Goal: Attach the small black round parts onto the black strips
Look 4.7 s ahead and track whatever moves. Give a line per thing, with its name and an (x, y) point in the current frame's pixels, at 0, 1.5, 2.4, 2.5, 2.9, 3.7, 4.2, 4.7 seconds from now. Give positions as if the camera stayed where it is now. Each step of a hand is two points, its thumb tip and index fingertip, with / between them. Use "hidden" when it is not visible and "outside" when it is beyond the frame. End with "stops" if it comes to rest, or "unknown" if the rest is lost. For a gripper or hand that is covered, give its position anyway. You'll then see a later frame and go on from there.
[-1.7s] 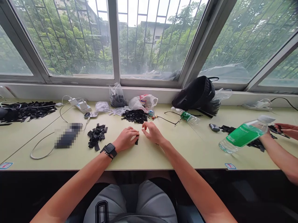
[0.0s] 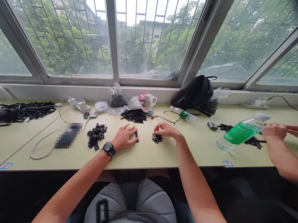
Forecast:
black strip: (136, 136) (137, 137) (137, 138) (137, 137) (137, 138) (138, 138) (135, 138) (141, 127)
left hand: (138, 139)/(138, 130) (139, 143)/(139, 131) (139, 144)/(139, 130) (138, 142)/(139, 128) (137, 138)/(138, 125) (111, 113)/(125, 111) (133, 134)/(134, 134) (135, 135)/(135, 133)
right hand: (155, 133)/(155, 133) (139, 135)/(137, 134) (139, 135)/(138, 133) (139, 136)/(138, 133) (140, 136)/(135, 127) (141, 136)/(134, 128) (140, 135)/(138, 136) (143, 127)/(144, 130)

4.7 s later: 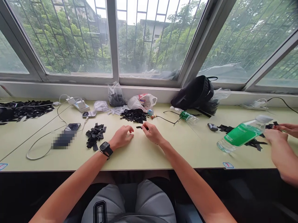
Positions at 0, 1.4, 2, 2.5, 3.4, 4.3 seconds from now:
black strip: (141, 128) (139, 130) (138, 132) (136, 133) (135, 135) hidden
left hand: (135, 135)/(135, 133) (140, 131)/(140, 130) (137, 131)/(137, 131) (135, 131)/(136, 131) (132, 133)/(135, 131) (130, 132)/(131, 132)
right hand: (143, 128)/(144, 130) (138, 133)/(138, 129) (140, 132)/(139, 130) (139, 135)/(137, 134) (140, 136)/(137, 138) (143, 128)/(141, 125)

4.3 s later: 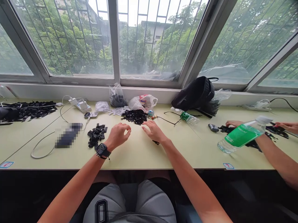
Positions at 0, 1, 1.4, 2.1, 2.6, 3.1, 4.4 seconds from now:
left hand: (130, 132)/(131, 132) (134, 134)/(133, 136) (138, 132)/(135, 135) (136, 129)/(133, 133) stops
right hand: (143, 128)/(141, 125) (141, 127)/(139, 128) (138, 131)/(141, 133) (157, 138)/(157, 137) (160, 141)/(160, 140) (149, 133)/(149, 132) (158, 139)/(157, 138)

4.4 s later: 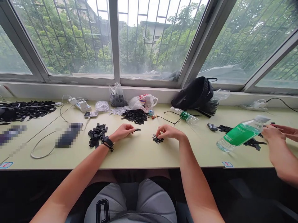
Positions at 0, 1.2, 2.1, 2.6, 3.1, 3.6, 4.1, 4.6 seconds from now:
black strip: (137, 130) (134, 125) (137, 131) (137, 134) (135, 138) (137, 136) stops
small black round part: hidden (143, 127) (137, 134) hidden hidden hidden hidden hidden
left hand: (137, 129)/(135, 133) (135, 126)/(133, 130) (138, 131)/(134, 133) (138, 133)/(135, 135) (137, 137)/(141, 135) (139, 138)/(141, 133) (139, 140)/(140, 132) (140, 141)/(140, 129)
right hand: (158, 138)/(157, 138) (144, 127)/(144, 128) (139, 131)/(141, 134) (140, 134)/(142, 137) (144, 128)/(144, 128) (153, 134)/(154, 134) (154, 134)/(154, 134) (144, 130)/(143, 130)

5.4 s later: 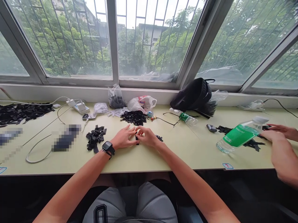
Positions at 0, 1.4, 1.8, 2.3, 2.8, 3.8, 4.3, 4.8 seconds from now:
black strip: (137, 140) (137, 139) (136, 133) (136, 127) (135, 130) (135, 134) (134, 132) hidden
left hand: (139, 143)/(139, 133) (139, 143)/(138, 130) (135, 134)/(134, 136) (136, 128)/(136, 128) (135, 129)/(136, 130) (133, 135)/(135, 135) stops
right hand: (139, 137)/(135, 133) (138, 137)/(138, 135) (139, 136)/(136, 134) (137, 130)/(136, 129) (136, 130)/(135, 128) (138, 135)/(136, 136) (136, 134)/(134, 134) (138, 129)/(137, 125)

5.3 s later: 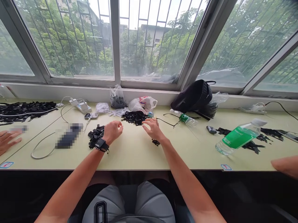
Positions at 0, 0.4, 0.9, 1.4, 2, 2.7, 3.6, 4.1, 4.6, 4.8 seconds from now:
black strip: hidden hidden hidden (95, 129) (114, 128) (138, 132) (138, 132) (137, 136) stops
small black round part: hidden hidden hidden (156, 136) (139, 136) hidden (137, 136) hidden hidden hidden
left hand: (122, 127)/(122, 128) (99, 131)/(100, 130) (98, 133)/(98, 133) (95, 130)/(96, 128) (113, 127)/(114, 126) (139, 132)/(138, 135) (137, 131)/(133, 134) (136, 136)/(133, 137) (135, 137)/(139, 133) (133, 138)/(140, 137)
right hand: (144, 126)/(142, 124) (158, 131)/(156, 131) (157, 138)/(158, 139) (159, 136)/(159, 137) (141, 138)/(140, 139) (136, 136)/(134, 128) (141, 131)/(142, 134) (141, 136)/(142, 137) (140, 133)/(144, 131) (145, 127)/(148, 129)

